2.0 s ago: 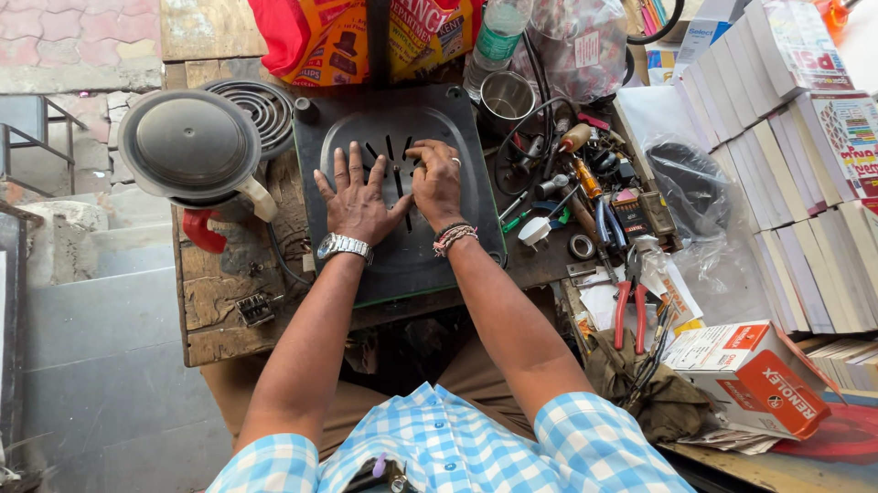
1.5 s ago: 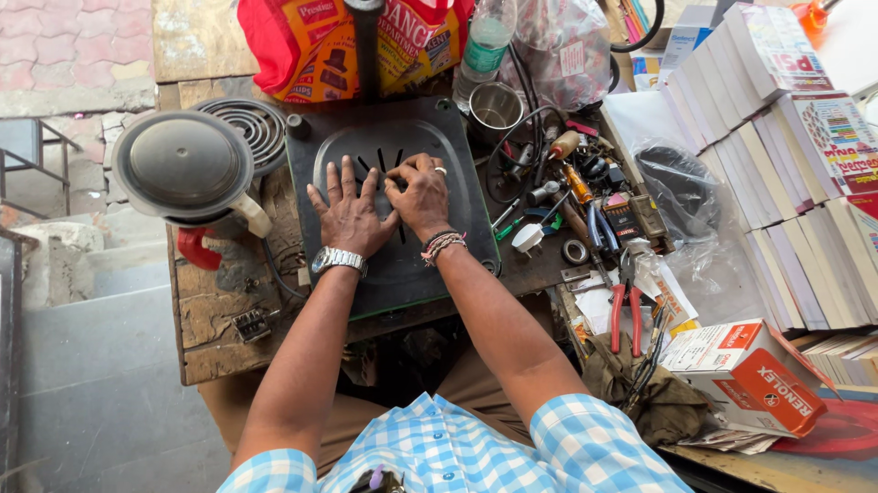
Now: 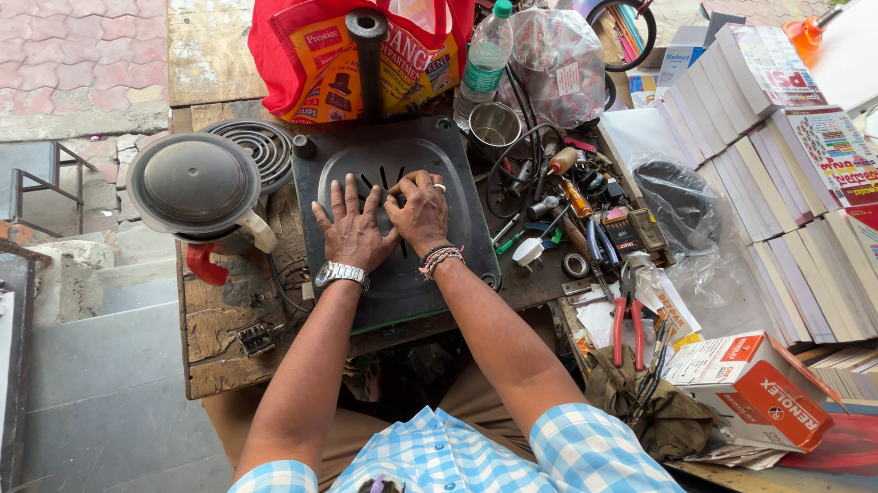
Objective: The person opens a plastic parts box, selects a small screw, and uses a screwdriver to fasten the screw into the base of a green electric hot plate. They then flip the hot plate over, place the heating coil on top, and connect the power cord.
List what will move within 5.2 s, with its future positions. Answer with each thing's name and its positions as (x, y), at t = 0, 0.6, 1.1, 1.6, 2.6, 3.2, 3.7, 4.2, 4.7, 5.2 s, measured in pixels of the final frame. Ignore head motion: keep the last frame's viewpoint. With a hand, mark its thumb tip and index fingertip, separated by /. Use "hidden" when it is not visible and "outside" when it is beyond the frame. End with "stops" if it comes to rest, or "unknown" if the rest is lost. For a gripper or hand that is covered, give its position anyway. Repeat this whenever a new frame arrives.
red-handled pliers: (627, 314) (627, 314) (627, 314) (627, 311) (395, 180) (395, 172) (398, 187) (398, 173) (399, 178) (399, 182)
right hand: (389, 200)/(395, 196) (387, 203)/(396, 198) (532, 256)/(546, 240) (614, 333)/(635, 322) (425, 179)/(402, 131) (424, 160)/(403, 123) (434, 190)/(443, 181) (426, 169)/(415, 121) (411, 167)/(397, 132) (424, 187)/(440, 150)

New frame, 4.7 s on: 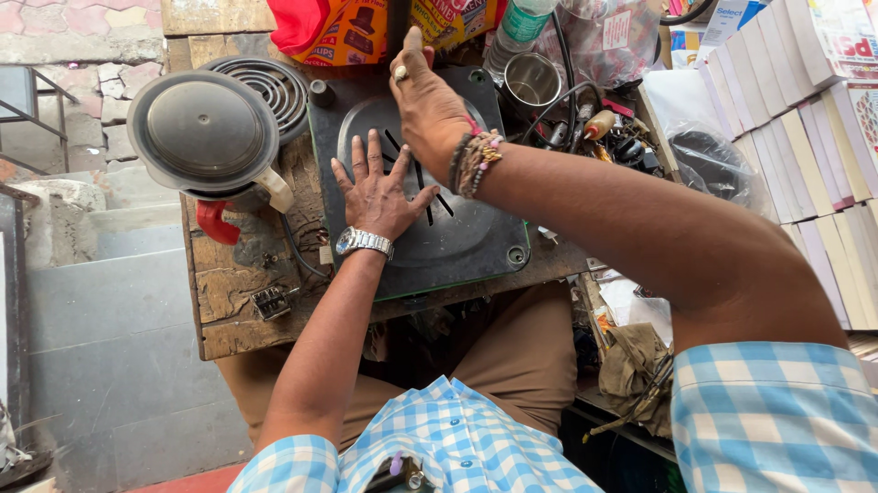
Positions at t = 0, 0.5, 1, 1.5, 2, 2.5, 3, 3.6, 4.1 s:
red-handled pliers: (433, 137) (431, 141) (424, 131) (496, 159) (554, 181) (638, 274) (633, 264) (644, 267) (644, 267)
left hand: (437, 189)/(407, 148) (437, 188)/(406, 147) (437, 188)/(407, 147) (437, 189)/(406, 145) (433, 190)/(402, 146) (430, 191)/(401, 154) (428, 190)/(399, 152) (417, 159)/(412, 152) (416, 152)/(410, 151)
right hand: (442, 124)/(429, 82) (454, 147)/(473, 106) (479, 131)/(454, 104) (456, 160)/(470, 144) (568, 217)/(561, 211) (627, 296)/(641, 286) (617, 293)/(635, 275) (483, 280)/(494, 252) (486, 290)/(486, 254)

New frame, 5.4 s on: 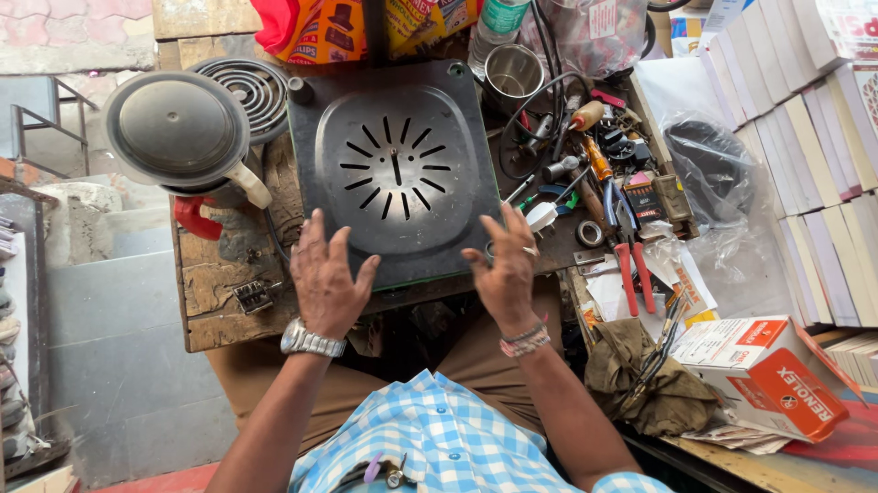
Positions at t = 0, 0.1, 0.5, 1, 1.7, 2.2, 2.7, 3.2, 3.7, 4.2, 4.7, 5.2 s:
green electric hot plate: (395, 173) (395, 173) (396, 175) (394, 176) (396, 176) (408, 168) (464, 157) (486, 141) (406, 206) (409, 189) (403, 186) (391, 166)
left hand: (375, 258)/(344, 231) (356, 267)/(324, 242) (345, 286)/(312, 265) (353, 287)/(318, 270) (333, 265)/(320, 262) (363, 271)/(338, 256) (420, 277)/(396, 264) (455, 266)/(445, 241) (335, 241)/(338, 212) (305, 198)/(334, 196) (375, 237)/(314, 202) (389, 202)/(338, 164)
right hand: (468, 251)/(491, 223) (505, 254)/(524, 234) (503, 277)/(487, 271) (498, 262)/(484, 262) (494, 247)/(497, 243) (491, 228)/(487, 224) (541, 235)/(588, 207) (499, 272)/(595, 230) (408, 345)/(430, 323) (472, 292)/(495, 245) (475, 279)/(491, 241) (439, 231)/(460, 183)

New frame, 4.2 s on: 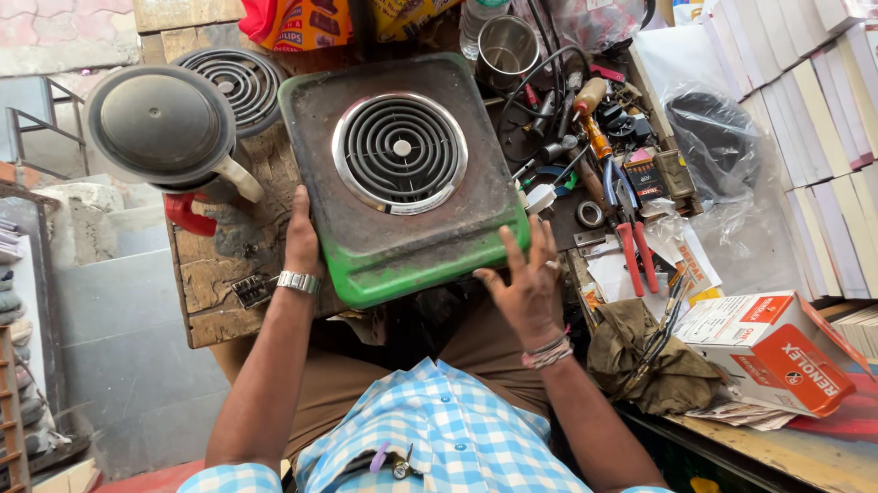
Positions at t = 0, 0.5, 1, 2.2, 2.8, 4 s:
green electric hot plate: (403, 175) (397, 173) (384, 153) stops
left hand: (298, 189)/(328, 186) (371, 225)/(308, 193) (383, 190)/(330, 153) (384, 180)/(334, 150) (372, 175)/(334, 148) (385, 188)/(338, 151)
right hand: (471, 277)/(492, 229) (474, 265)/(488, 224) (435, 217)/(455, 167) (462, 170)/(439, 157) (461, 176)/(433, 166) (442, 183)/(416, 189)

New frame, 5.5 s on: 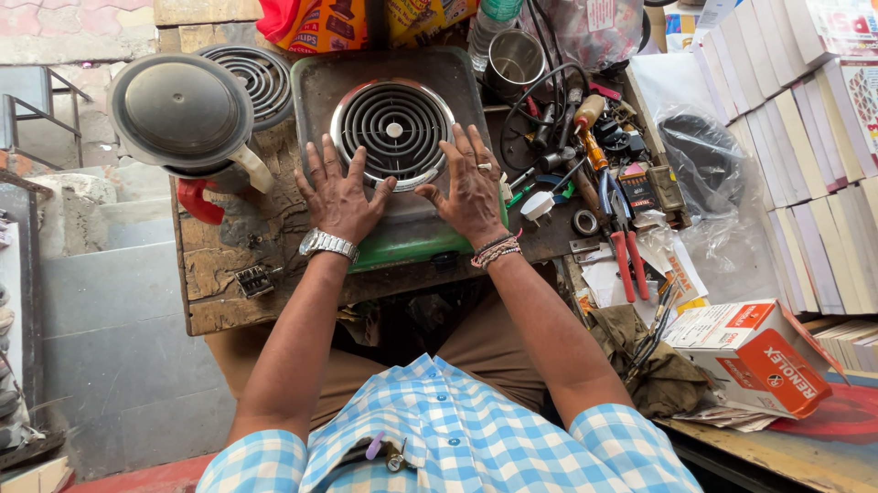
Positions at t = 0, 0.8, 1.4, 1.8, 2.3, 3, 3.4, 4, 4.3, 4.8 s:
white plug with black power cord: (538, 205) (538, 205) (538, 205) (538, 205) (538, 205) (538, 205) (538, 205) (534, 207) (532, 208) (588, 216)
left hand: (392, 181)/(358, 146) (426, 159)/(400, 113) (469, 163)/(457, 119) (428, 194)/(403, 143) (443, 126)/(407, 78) (409, 136)/(351, 108) (403, 164)/(347, 136) (438, 220)/(403, 174) (434, 219)/(396, 175) (431, 219)/(397, 180)
right hand: (414, 191)/(441, 143) (455, 155)/(470, 131) (471, 152)/(478, 131) (467, 153)/(474, 132) (461, 160)/(467, 137) (456, 167)/(461, 139) (457, 167)/(461, 136) (531, 179)/(538, 162) (544, 190)/(565, 181) (602, 182)/(599, 175)

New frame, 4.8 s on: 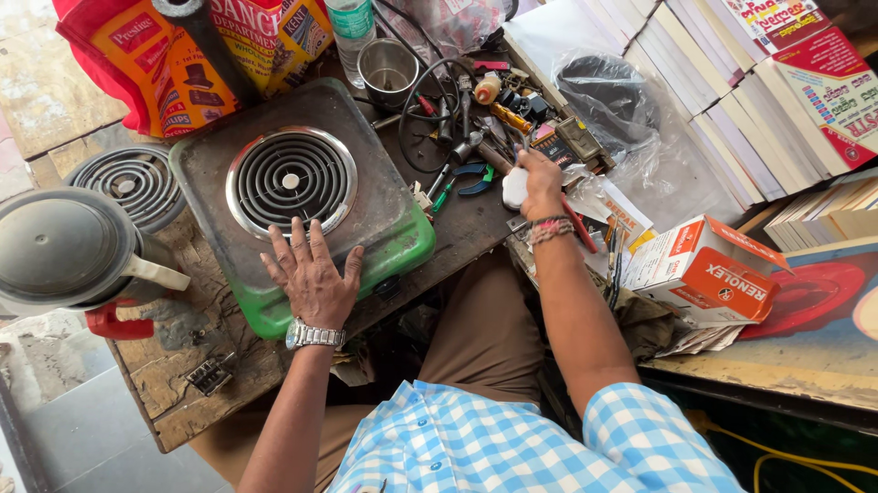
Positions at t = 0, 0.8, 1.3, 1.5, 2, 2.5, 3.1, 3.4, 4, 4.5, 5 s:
white plug with black power cord: (516, 188) (523, 232) (491, 289) (485, 293) (458, 293) (350, 299) (320, 327) (306, 340) (282, 362) (406, 286) (411, 222)
orange-handled screwdriver: (513, 119) (513, 119) (513, 119) (538, 150) (547, 144) (549, 170) (556, 178) stops
left hand: (360, 249)/(314, 223) (358, 251)/(317, 225) (505, 291)/(478, 249) (494, 280)/(490, 262) (461, 277)/(466, 262) (340, 290)/(349, 245) outside outside (321, 354)/(299, 302) (448, 292)/(407, 197) (442, 205)/(433, 194)
right hand: (518, 149)/(513, 144) (537, 198)/(534, 177) (496, 263)/(496, 242) (549, 171)/(551, 155) (558, 160)/(560, 138) (549, 183)/(556, 163) (418, 137)/(408, 120) (427, 188)/(403, 174) (520, 96)/(525, 85) outside unknown

